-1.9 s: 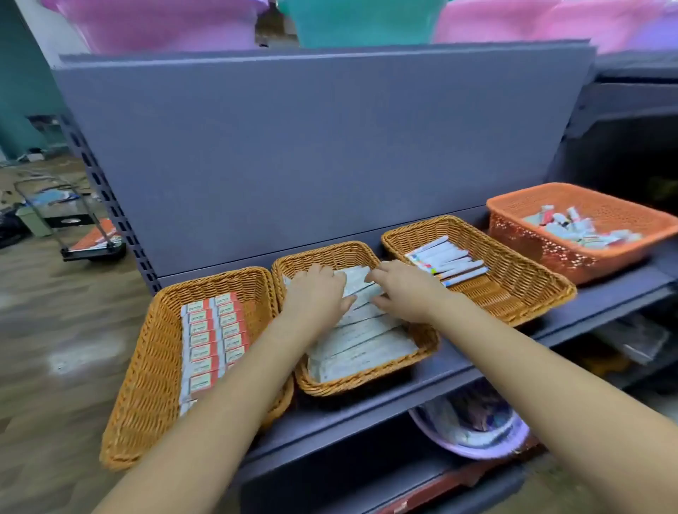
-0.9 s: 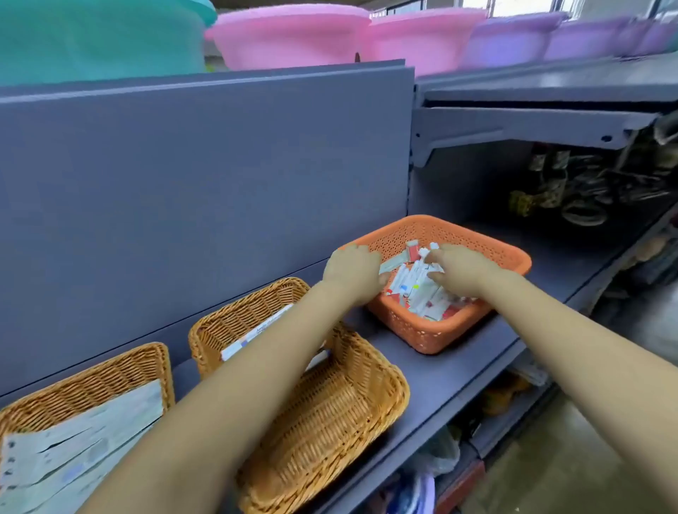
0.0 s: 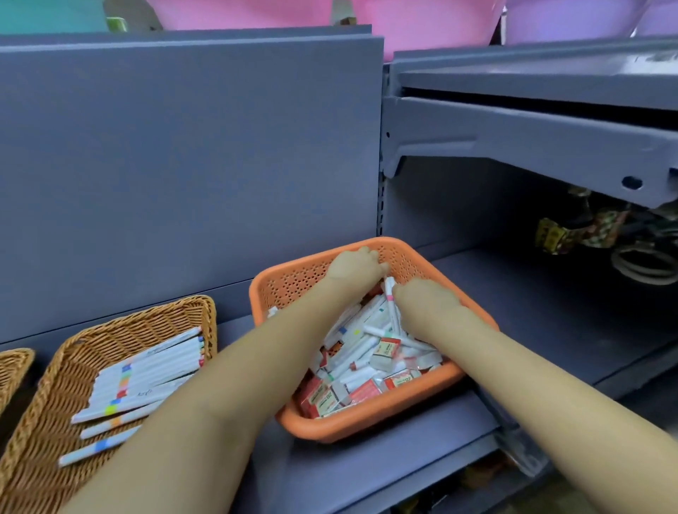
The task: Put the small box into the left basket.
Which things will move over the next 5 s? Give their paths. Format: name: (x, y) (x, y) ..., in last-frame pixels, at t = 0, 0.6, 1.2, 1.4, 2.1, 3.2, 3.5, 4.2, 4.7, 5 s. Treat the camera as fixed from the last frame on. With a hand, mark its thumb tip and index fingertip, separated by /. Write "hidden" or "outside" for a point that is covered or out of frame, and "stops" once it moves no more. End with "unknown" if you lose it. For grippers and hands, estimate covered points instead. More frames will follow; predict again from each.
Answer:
small red and white eraser box: (358, 271) (332, 255) (217, 320) (163, 343) outside outside outside outside outside outside
small red and white eraser box: hidden (382, 260) (289, 304) (225, 331) (30, 418) outside outside outside outside outside
left hand: (359, 280)/(383, 263) (330, 266)/(327, 246) (199, 298)/(214, 342) (141, 321)/(177, 329) outside outside outside outside outside outside
right hand: (410, 299)/(396, 287) (378, 286)/(375, 252) (288, 330)/(275, 293) (226, 357)/(209, 320) (37, 434)/(5, 409) outside outside outside outside outside

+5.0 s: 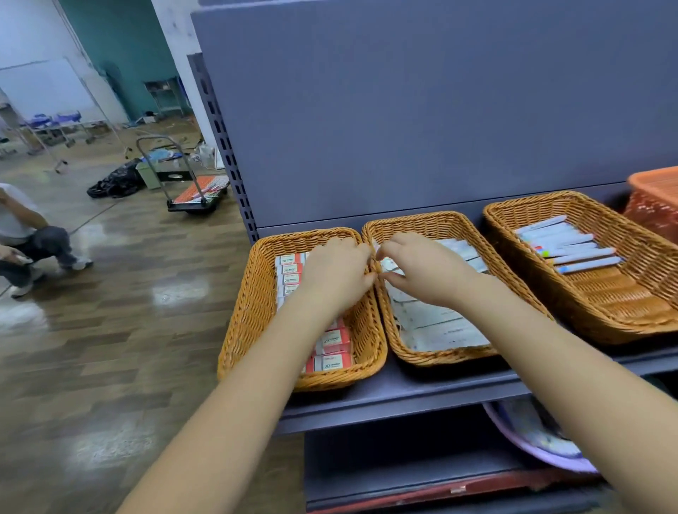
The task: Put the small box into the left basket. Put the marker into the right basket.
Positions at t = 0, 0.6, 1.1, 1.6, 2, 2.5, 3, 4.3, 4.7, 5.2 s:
white marker with white tip: hidden hidden hidden hidden hidden hidden outside outside (669, 174) (635, 202)
white marker with lime band: hidden hidden hidden hidden hidden hidden outside outside (643, 141) (588, 179)
white marker with blue band: hidden hidden hidden hidden hidden hidden outside (659, 108) (565, 191) (555, 219)
white marker with red band: hidden hidden hidden hidden hidden hidden hidden (651, 127) (559, 203) (553, 228)
white marker with pale pink band: hidden hidden hidden hidden hidden hidden hidden (645, 140) (553, 209) (546, 233)
left hand: (378, 265)/(367, 251) (562, 210)/(533, 198) outside/(663, 170) outside outside outside outside (666, 136)/(662, 148) (560, 202)/(552, 202) (552, 226)/(540, 226)
right hand: (380, 267)/(375, 252) (572, 214)/(562, 198) outside outside outside outside outside outside/(654, 169) (629, 193)/(611, 179) (596, 242)/(602, 230)

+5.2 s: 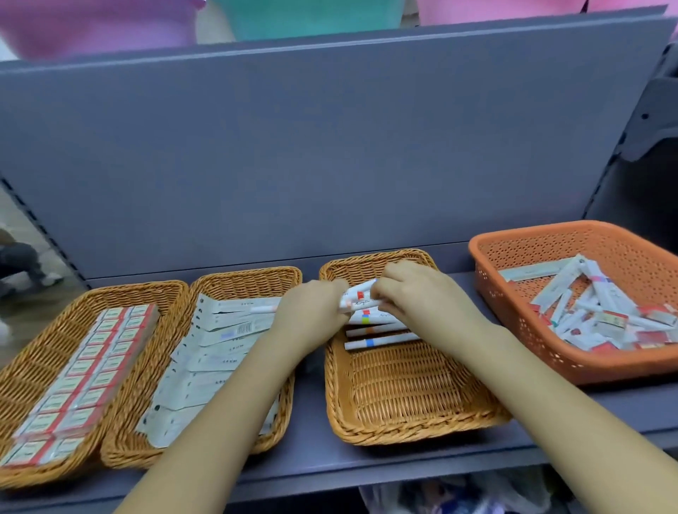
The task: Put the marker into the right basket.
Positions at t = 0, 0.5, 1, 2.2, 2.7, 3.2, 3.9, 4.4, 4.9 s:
white marker with white tip: (363, 293) (389, 345) (386, 347) (401, 351) stops
white marker with lime band: (380, 253) (340, 281) (340, 298) (375, 305) (389, 364) (384, 356) (396, 355) stops
white marker with blue band: (357, 289) (334, 275) (349, 286) (355, 299) (347, 302) (356, 302) (384, 299) (394, 368) (408, 379)
white marker with red band: (354, 299) (323, 283) (338, 292) (341, 304) (337, 306) (351, 309) (359, 306) (351, 301) (368, 305)
white marker with pale pink band: (345, 304) (316, 291) hidden hidden hidden hidden hidden hidden hidden
left hand: (352, 297)/(342, 296) (328, 281)/(314, 285) (344, 287)/(330, 289) (352, 298)/(336, 301) (347, 298)/(333, 300) (358, 296)/(344, 299) (367, 296)/(355, 296) (358, 293)/(343, 299) (371, 297)/(357, 301)
right hand: (387, 319)/(384, 308) (407, 327)/(397, 320) (401, 328)/(399, 317) (399, 296)/(397, 288) (413, 355)/(405, 342) (403, 339)/(403, 334) (409, 285)/(397, 281) (427, 343)/(417, 342) (397, 318)/(396, 313)

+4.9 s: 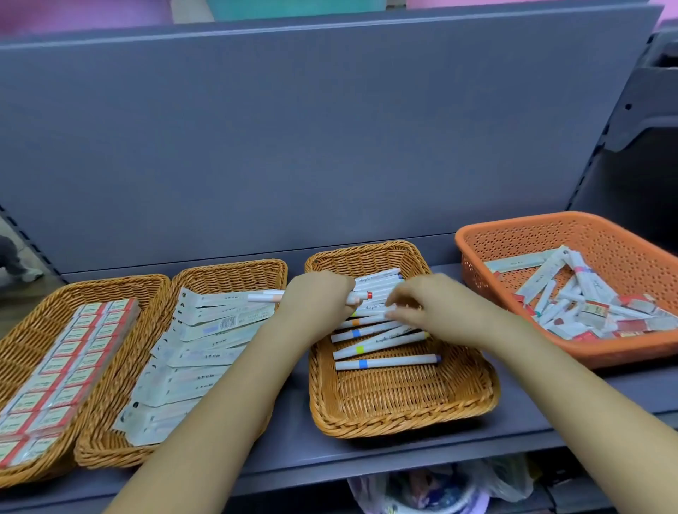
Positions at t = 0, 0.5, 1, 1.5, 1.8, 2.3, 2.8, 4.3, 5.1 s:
white marker with red band: (353, 297) (365, 297) (387, 318) (379, 353) (388, 352) stops
white marker with pale pink band: hidden (351, 302) (328, 297) (322, 300) (316, 303) (354, 301) (376, 301) (401, 370) (401, 370)
left hand: (356, 289)/(342, 293) (363, 293)/(343, 298) (342, 287)/(327, 296) (362, 286)/(346, 294) (369, 291)/(350, 297) (366, 296)/(348, 297) (368, 301)/(348, 300) (359, 289)/(350, 279) (482, 236)/(458, 226)
right hand: (382, 310)/(381, 305) (378, 295)/(372, 294) (439, 308)/(432, 309) (424, 332)/(412, 336) (384, 317)/(386, 319) (370, 298)/(373, 296) (386, 295)/(379, 290) (389, 313)/(388, 307) (493, 236)/(482, 217)

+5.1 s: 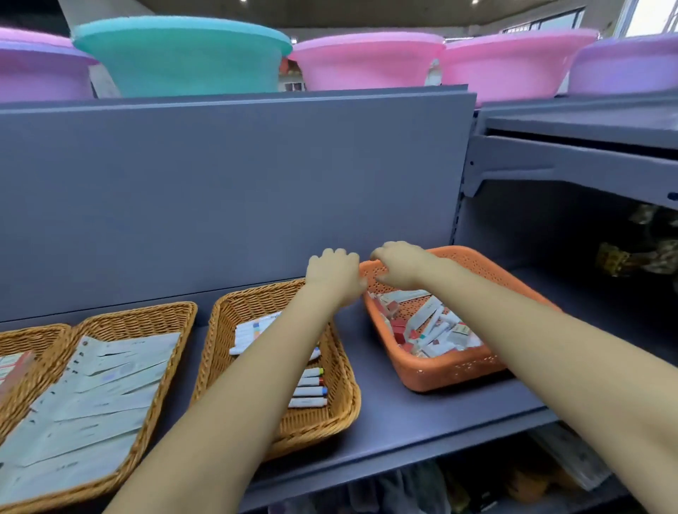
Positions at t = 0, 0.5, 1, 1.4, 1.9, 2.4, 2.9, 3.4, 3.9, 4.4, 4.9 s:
ruler in white sleeve: hidden hidden (433, 299) (430, 297) (433, 301) (416, 255) (410, 247) (358, 254) (180, 319) (125, 311) (78, 321)
ruler in white sleeve: hidden hidden hidden (435, 303) (434, 310) (416, 260) (414, 247) (361, 258) (185, 324) (132, 315) (79, 326)
left hand: (364, 271)/(348, 262) (425, 295)/(411, 289) (419, 301)/(412, 295) (412, 305)/(408, 298) (425, 315)/(412, 315) (429, 249)/(427, 256) (422, 245)/(418, 257) (347, 260)/(339, 261) (168, 330)/(159, 333) (117, 323)/(112, 322) (78, 330)/(68, 326)
right hand: (377, 270)/(371, 254) (449, 289)/(440, 278) (457, 287)/(449, 277) (458, 285)/(447, 275) (456, 281)/(447, 274) (455, 276)/(450, 268) (451, 279)/(446, 276) (389, 280)/(388, 275) (240, 326)/(247, 318) (155, 315)/(163, 311) (70, 319)/(75, 335)

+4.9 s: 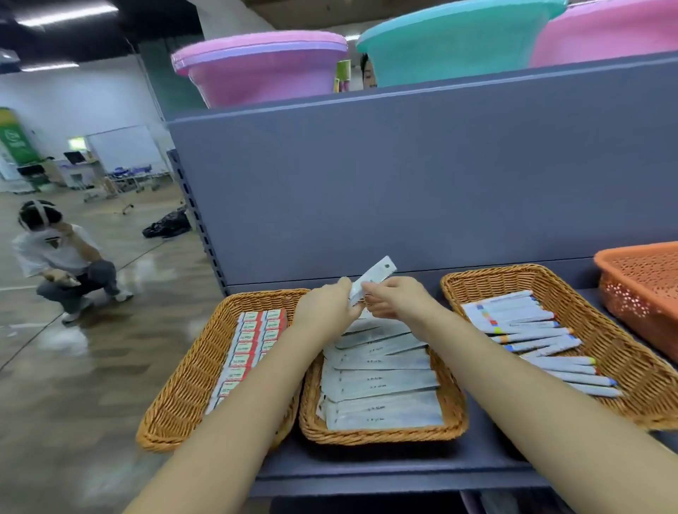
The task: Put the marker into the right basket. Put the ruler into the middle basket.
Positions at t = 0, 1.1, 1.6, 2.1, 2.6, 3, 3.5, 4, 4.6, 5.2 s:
ruler in white sleeve: (361, 286) (411, 303) (391, 391) (387, 414) (386, 404) (386, 404) (386, 404) (386, 404) (386, 404) hidden
ruler in white sleeve: (357, 290) (339, 290) (343, 285) (350, 294) (369, 300) (423, 273) (381, 416) (363, 425) (389, 418) hidden
left hand: (360, 294)/(344, 290) (334, 299)/(324, 295) (337, 292)/(326, 290) (343, 298)/(334, 294) (359, 307)/(349, 302) (348, 319)/(341, 316) (350, 315)/(342, 315) (351, 317)/(344, 314) (384, 319)/(380, 306) (515, 292)/(495, 279)
right hand: (362, 284)/(364, 297) (401, 275)/(402, 288) (354, 382)/(349, 389) (347, 402)/(345, 389) (367, 297)/(364, 297) (414, 251)/(409, 251) (362, 404)/(349, 405) (360, 409)/(352, 413) (399, 313)/(398, 303) (539, 285)/(536, 271)

